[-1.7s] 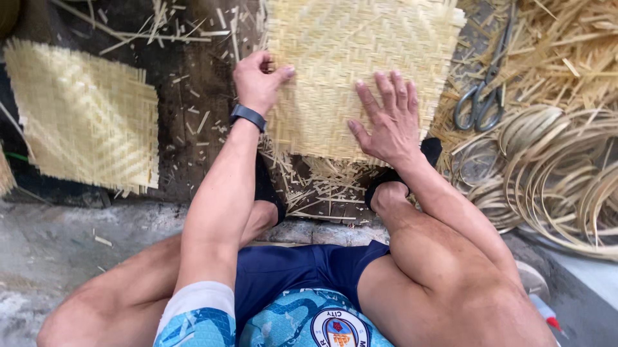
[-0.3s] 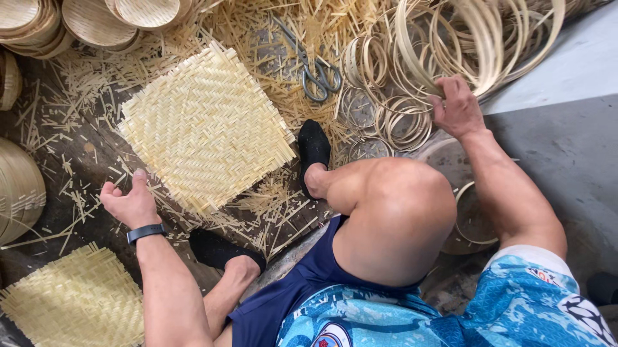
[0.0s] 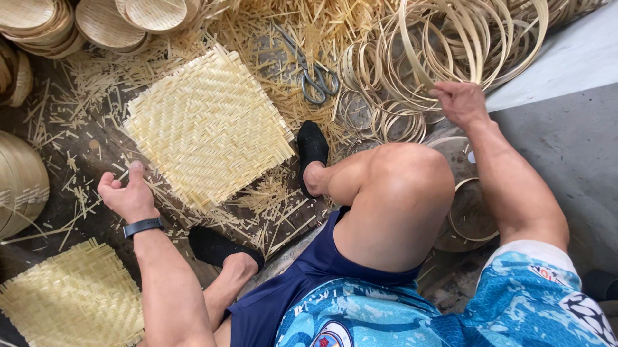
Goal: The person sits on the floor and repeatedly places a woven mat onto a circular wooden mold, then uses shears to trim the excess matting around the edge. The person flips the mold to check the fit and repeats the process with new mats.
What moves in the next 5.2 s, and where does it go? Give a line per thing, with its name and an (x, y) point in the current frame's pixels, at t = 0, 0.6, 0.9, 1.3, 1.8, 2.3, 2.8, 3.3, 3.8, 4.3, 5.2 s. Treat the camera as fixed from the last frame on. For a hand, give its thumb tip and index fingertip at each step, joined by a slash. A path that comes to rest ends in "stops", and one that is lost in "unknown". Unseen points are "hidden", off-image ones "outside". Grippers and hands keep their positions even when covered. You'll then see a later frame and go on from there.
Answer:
woven bamboo mat: (210, 127) (210, 127) (210, 127) (210, 127) (210, 127) (210, 127) (210, 127) (210, 127) (210, 127) (210, 127) (203, 142)
thin bamboo hoop: (442, 34) (440, 42) (444, 36) (374, 20) (232, 113) (201, 125) (194, 133) (212, 141) (210, 144) (216, 143) (221, 152)
left hand: (138, 164)/(111, 173) (128, 165)/(104, 173) (125, 164)/(101, 170) (141, 131)/(150, 112) (116, 141)/(150, 154) (100, 163)/(124, 161) (99, 157)/(118, 163) (163, 173)/(156, 169) (164, 175)/(161, 176) (167, 175)/(163, 176) unknown
right hand: (433, 92)/(435, 86) (429, 95)/(436, 89) (446, 80)/(453, 74) outside (263, 5)/(286, 28) (251, 35)/(244, 61) (242, 72)/(239, 77) (250, 101)/(246, 96) (245, 103)/(244, 101) (249, 102)/(250, 101) (214, 200)/(191, 173)

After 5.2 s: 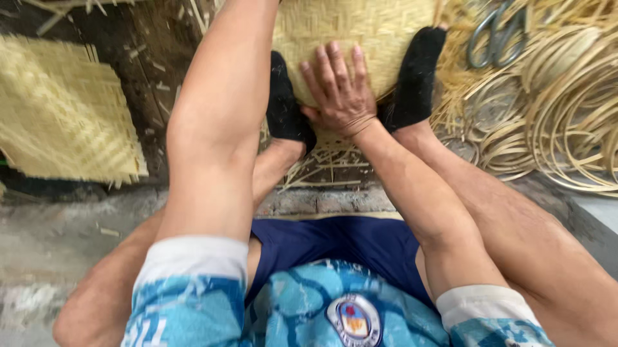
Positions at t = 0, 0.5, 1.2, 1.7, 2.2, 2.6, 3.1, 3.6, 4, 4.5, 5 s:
woven bamboo mat: (343, 29) (325, 34) (326, 25) (334, 45) (339, 20) (320, 50) (330, 47) (341, 57) (324, 64) (332, 50) (331, 50)
thin bamboo hoop: (329, 39) (325, 46) (325, 33) (333, 52) (338, 29) (320, 58) (329, 49) (338, 61) (323, 66) (330, 51) (330, 52)
round wooden mold: hidden hidden hidden hidden hidden hidden (329, 49) (337, 62) (323, 66) (330, 51) (330, 52)
large metal shears: (504, 14) (504, 14) (504, 14) (504, 14) (504, 14) (504, 14) (504, 14) (504, 14) (465, 24) (451, 87) (418, 61)
right hand: (294, 102)/(301, 58) outside outside outside (499, 32)/(502, 32) (425, 35)/(395, 42) (417, 49)/(410, 37) (354, 63)/(358, 16) (439, 58)/(459, 45) (426, 109)/(438, 109) (419, 74)/(439, 71)

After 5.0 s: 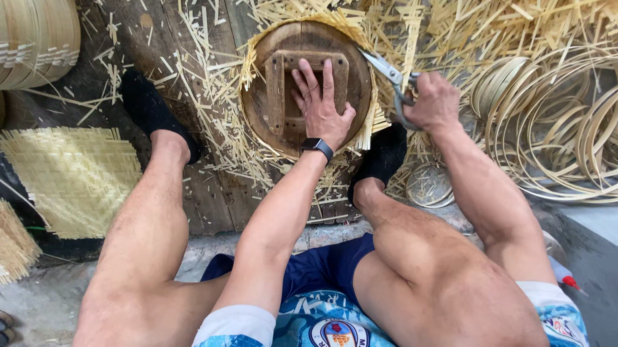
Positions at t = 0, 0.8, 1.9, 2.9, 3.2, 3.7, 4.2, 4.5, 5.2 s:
woven bamboo mat: (308, 87) (310, 92) (308, 93) (300, 99) (303, 101) (305, 98) (302, 99) (298, 99) (306, 100)
thin bamboo hoop: (307, 89) (310, 92) (309, 93) (303, 99) (306, 101) (306, 99) (303, 101) (298, 101) (306, 102)
round wooden mold: (307, 89) (310, 92) (309, 93) (303, 99) (306, 102) (306, 99) (303, 101) (298, 101) (306, 102)
large metal shears: (396, 81) (404, 74) (372, 54) (378, 53) (366, 58) (362, 53) (372, 62) (367, 66) (387, 65)
left hand: (349, 106)/(326, 62) (332, 133)/(348, 87) (347, 131)/(325, 87) (323, 139)/(319, 92) (345, 103)/(302, 66) (338, 128)/(321, 74) (321, 145)/(337, 97) (343, 109)/(300, 85) (330, 141)/(318, 94)
right hand: (398, 92)/(419, 86) (405, 82)/(422, 69) (392, 72)/(407, 53) (397, 65)/(408, 56) (380, 78)/(398, 50) (381, 69)/(397, 50) (386, 71)/(404, 60) (380, 79)/(398, 59) (401, 69)/(413, 63)

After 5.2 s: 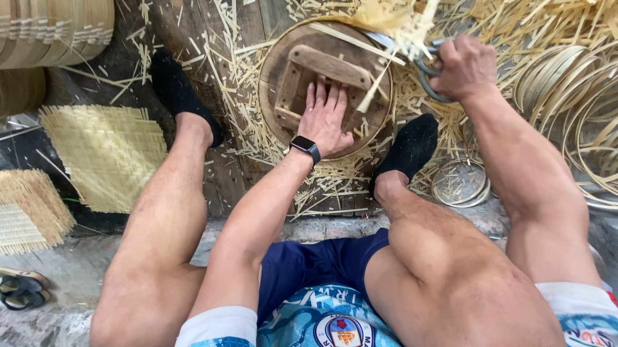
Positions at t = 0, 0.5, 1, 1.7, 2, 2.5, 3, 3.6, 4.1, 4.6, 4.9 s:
woven bamboo mat: (326, 89) (328, 94) (324, 94) (326, 98) (321, 98) (339, 84) (335, 79) (335, 82) (338, 85) (351, 34) outside
thin bamboo hoop: (326, 91) (328, 94) (324, 94) (326, 98) (321, 98) (339, 84) (335, 79) (335, 82) (338, 85) (351, 34) outside
round wooden mold: (326, 91) (327, 94) (324, 95) (322, 102) (319, 100) (340, 84) (335, 78) (338, 80) (342, 82) (377, 42) (407, 107)
large metal shears: (415, 54) (420, 55) (466, 37) (483, 43) stops
left hand: (348, 132)/(339, 83) (334, 149)/(346, 98) (322, 147)/(340, 112) (353, 37)/(348, 31) (304, 20)/(295, 40) (274, 78)/(272, 78) (304, 137)/(299, 135) (302, 134)/(301, 137) (290, 126)/(296, 128) (302, 115)/(290, 71) outside/(249, 14)
right hand: (431, 58)/(445, 52) (427, 61)/(448, 54) (458, 55)/(473, 52) (383, 89)/(387, 93) (379, 103)/(385, 104) (403, 88)/(407, 80) (396, 101)/(400, 103) (394, 99)/(397, 100) (386, 94)/(395, 82) (351, 92)/(350, 62) (454, 109)/(424, 81)

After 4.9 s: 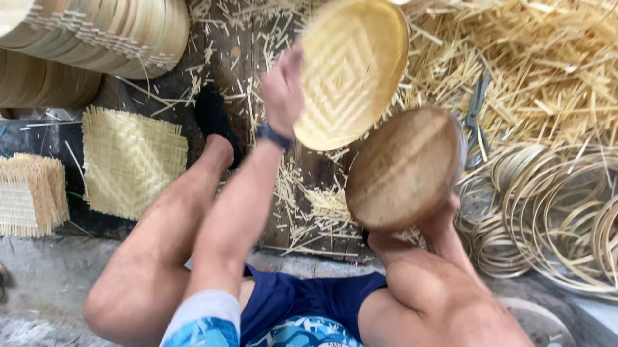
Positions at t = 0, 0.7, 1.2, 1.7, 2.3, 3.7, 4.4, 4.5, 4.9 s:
woven bamboo mat: (133, 162) (133, 162) (143, 171) (102, 166) (344, 139) stops
round wooden mold: (405, 169) (388, 136) (381, 127) (361, 126) hidden hidden hidden hidden hidden
left hand: (290, 54)/(295, 73) (217, 155)/(196, 132) (208, 193)/(189, 191) (141, 184)/(136, 186) (334, 197)/(330, 193) (286, 140)/(277, 132) (268, 129)/(242, 112) (264, 126)/(235, 110) (255, 110)/(225, 96)
right hand: (446, 173)/(423, 150) (437, 149)/(411, 140) (402, 174)/(393, 169) (402, 177)/(395, 183) (406, 150)/(405, 144) (345, 173)/(346, 140) (513, 261)/(533, 262) (519, 269)/(525, 268) (557, 278)/(584, 280)

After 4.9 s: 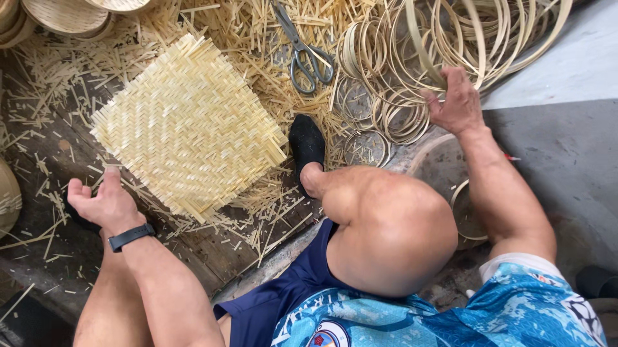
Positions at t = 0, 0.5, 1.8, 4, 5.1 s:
thin bamboo hoop: (446, 29) (375, 23) (163, 107) (206, 127) (220, 133)
left hand: (115, 172)/(77, 182) (123, 145)/(103, 120) (39, 179)/(80, 167) (157, 161)/(150, 162) (169, 168)/(165, 173)
right hand: (428, 94)/(442, 79) outside outside (242, 79)/(245, 74) unknown

